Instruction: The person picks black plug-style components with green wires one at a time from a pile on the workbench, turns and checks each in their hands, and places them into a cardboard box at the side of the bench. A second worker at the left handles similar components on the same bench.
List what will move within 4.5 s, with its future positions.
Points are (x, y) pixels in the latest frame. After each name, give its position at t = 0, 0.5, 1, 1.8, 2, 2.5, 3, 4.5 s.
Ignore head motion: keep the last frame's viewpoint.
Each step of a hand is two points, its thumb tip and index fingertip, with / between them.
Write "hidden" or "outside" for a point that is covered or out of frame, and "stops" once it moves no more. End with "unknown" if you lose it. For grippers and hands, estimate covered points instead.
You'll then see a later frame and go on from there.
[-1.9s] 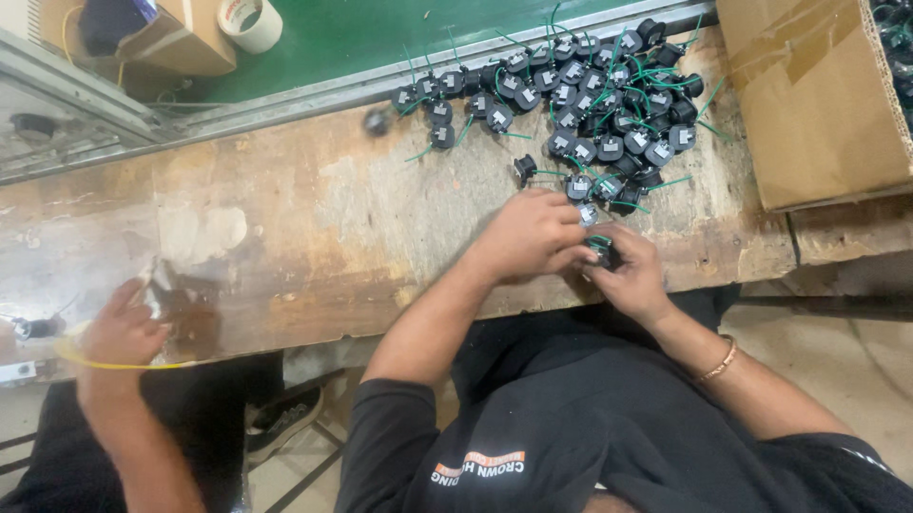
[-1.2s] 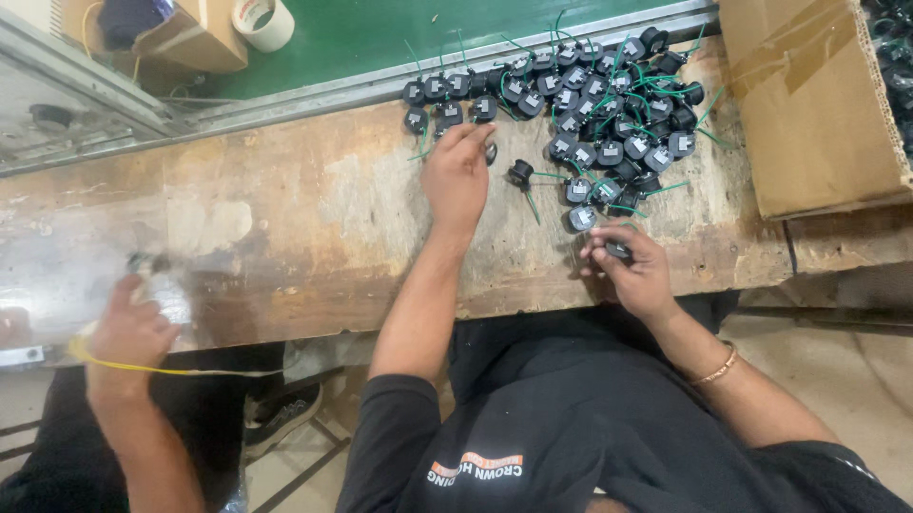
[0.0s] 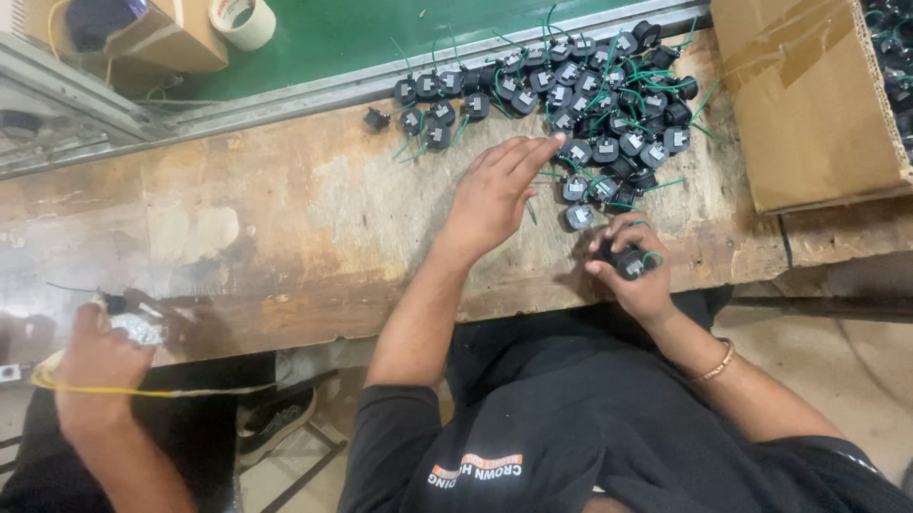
black component with green wire: (633, 264) (633, 261) (621, 266) (647, 240) (653, 245) (645, 247) (636, 261) (639, 252)
black component with green wire: (606, 252) (617, 241) (597, 254) (631, 234) (636, 227) (624, 226) (616, 244) (633, 227)
black component with green wire: (523, 186) (528, 197) (561, 218) (612, 250) (616, 244) (598, 246) hidden (613, 238)
black component with green wire: (573, 188) (573, 188) (573, 188) (575, 188) (560, 177) (596, 265) (585, 265) (587, 252)
left hand: (528, 193)/(551, 149) (538, 194)/(542, 175) (589, 254)/(595, 238) (558, 184)/(557, 174) (538, 184)/(540, 178) (578, 226)/(594, 216) (595, 257)/(579, 236) (590, 232)/(607, 199)
right hand: (586, 267)/(611, 252) (594, 262)/(601, 226) (581, 272)/(589, 238) (659, 247)/(619, 229) (642, 247)/(619, 218) (614, 257)/(602, 220) (599, 273)/(601, 234) (602, 262)/(619, 215)

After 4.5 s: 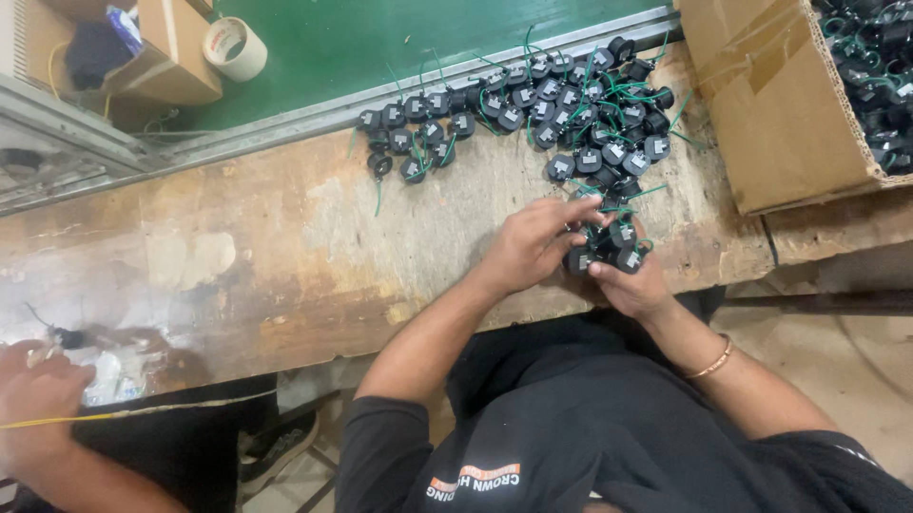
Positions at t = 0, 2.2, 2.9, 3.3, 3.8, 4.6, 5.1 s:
left hand: (578, 241)/(593, 208) (570, 228)/(559, 209) outside outside outside outside/(147, 453) (284, 83)/(266, 74)
right hand: (593, 270)/(607, 223) (859, 62)/(870, 19) (640, 251)/(637, 241) (634, 258)/(635, 251) (627, 259)/(627, 251) stops

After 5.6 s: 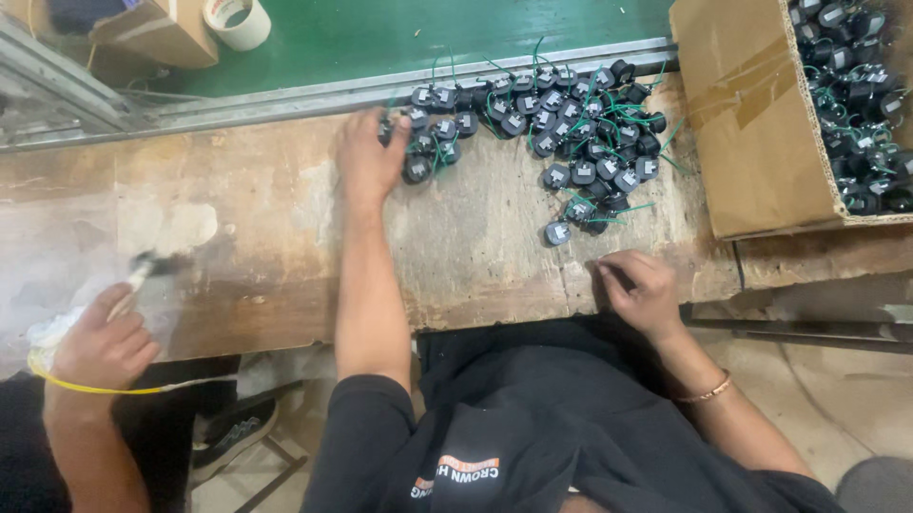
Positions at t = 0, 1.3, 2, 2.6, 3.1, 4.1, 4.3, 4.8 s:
black component with green wire: hidden (436, 175) (573, 269) (559, 282) (577, 271) (560, 280) (570, 274) (575, 274)
black component with green wire: hidden hidden (386, 140) (386, 140) (386, 140) (386, 140) (386, 140) (417, 160)
black component with green wire: hidden (425, 104) (425, 104) (425, 104) (425, 104) (425, 104) (425, 104) (404, 134)
left hand: (406, 116)/(383, 106) (425, 154)/(417, 142) (566, 273)/(581, 246) (417, 192)/(400, 162) (452, 189)/(447, 180) (545, 251)/(536, 235) (382, 137)/(373, 131) (430, 169)/(414, 151)
right hand: (606, 267)/(605, 261) (559, 289)/(560, 248) (548, 285)/(552, 272) (547, 290)/(547, 264) (557, 276)/(565, 241) (547, 290)/(552, 264) (552, 288)/(554, 258) (560, 275)/(555, 266)

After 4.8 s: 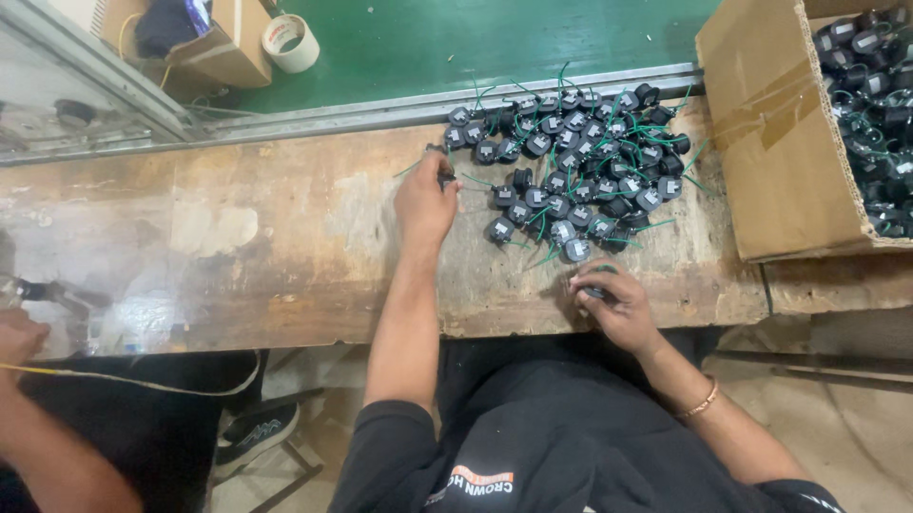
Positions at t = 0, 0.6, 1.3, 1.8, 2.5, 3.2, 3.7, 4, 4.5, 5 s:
black component with green wire: (596, 292) (589, 292) (612, 292) (624, 302) (612, 306) (603, 303) (618, 297) (630, 282) (618, 288) (623, 296)
black component with green wire: (445, 177) (465, 195) (465, 195) (453, 196) (586, 289) (576, 287) (594, 286) (614, 269) (601, 268) (606, 281)
black component with green wire: (434, 151) (490, 200) (490, 200) (490, 200) (490, 200) (490, 200) (493, 207) (495, 211) (575, 287) (578, 306)
left hand: (457, 185)/(444, 168) (578, 275)/(594, 264) (543, 234)/(539, 221) (455, 194)/(461, 186) (578, 282)/(581, 271) (570, 281)/(572, 268) (497, 213)/(511, 205) (490, 206)/(497, 196) (568, 271)/(582, 261) (582, 295)/(575, 275)
right hand: (582, 294)/(576, 283) (565, 306)/(575, 262) (584, 301)/(603, 281) (584, 300)/(591, 280) (575, 307)/(596, 276) (567, 304)/(582, 277) (592, 303)/(584, 275) (618, 285)/(604, 257) (588, 293)/(592, 256) (594, 298)/(591, 272)

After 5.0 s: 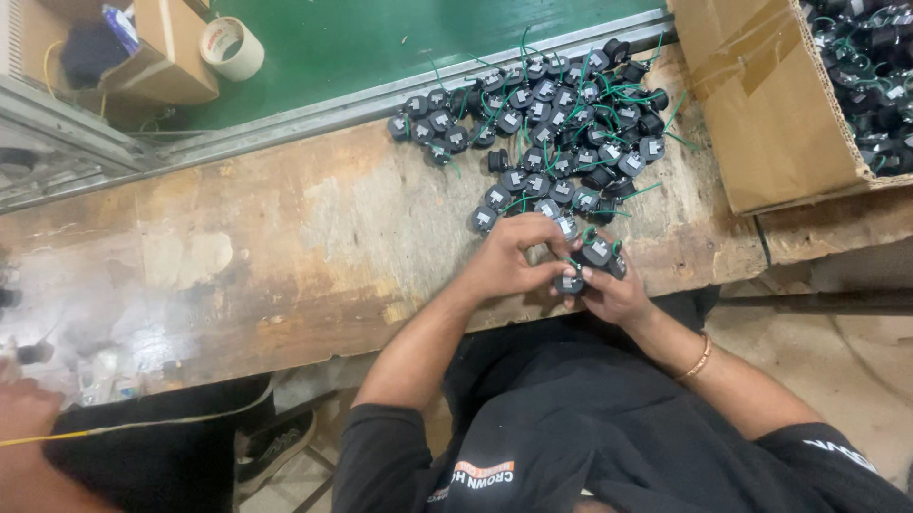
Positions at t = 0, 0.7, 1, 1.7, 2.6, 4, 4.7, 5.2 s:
black component with green wire: (615, 264) (619, 245) (608, 260) (615, 260) (612, 266) (617, 261) hidden hidden
black component with green wire: (596, 251) (611, 231) (598, 242) (606, 238) (611, 240) (608, 242) hidden hidden
black component with green wire: (569, 282) (584, 251) (585, 256) (579, 247) (576, 243) (579, 249) hidden hidden
black component with green wire: (484, 219) (497, 225) (565, 270) (565, 267) (557, 261) (586, 276) hidden hidden
black component with green wire: (498, 198) (498, 198) (498, 198) (498, 198) (498, 198) hidden hidden (527, 231)
left hand: (571, 271)/(562, 252) (490, 229)/(494, 218) (563, 259)/(570, 248) (562, 255)/(561, 243) (570, 259)/(542, 242) (518, 211)/(532, 197) (511, 206)/(506, 198) (524, 213)/(528, 204)
right hand: (586, 270)/(580, 243) (611, 250)/(594, 221) (582, 273)/(582, 229) (582, 272)/(592, 229) (572, 266)/(599, 232) (608, 275)/(587, 224) (861, 118)/(894, 103) (610, 280)/(630, 233)

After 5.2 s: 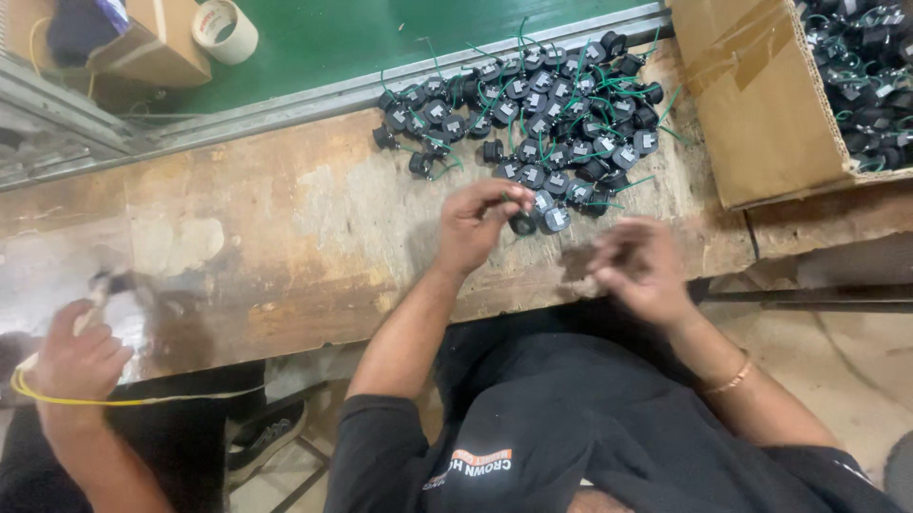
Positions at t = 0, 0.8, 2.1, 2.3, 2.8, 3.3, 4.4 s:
black component with green wire: (522, 222) (554, 271) (564, 263) (568, 260) (575, 262) stops
left hand: (520, 205)/(524, 196) (567, 269)/(559, 244) (482, 185)/(485, 164) (507, 205)/(508, 192) (555, 260)/(564, 247) (537, 221)/(531, 203) (570, 277)/(562, 257)
right hand: (602, 272)/(623, 226) (537, 288)/(540, 264) (548, 277)/(544, 250) (550, 276)/(552, 232) (555, 273)/(562, 253) (552, 273)/(566, 246) (543, 285)/(553, 264)

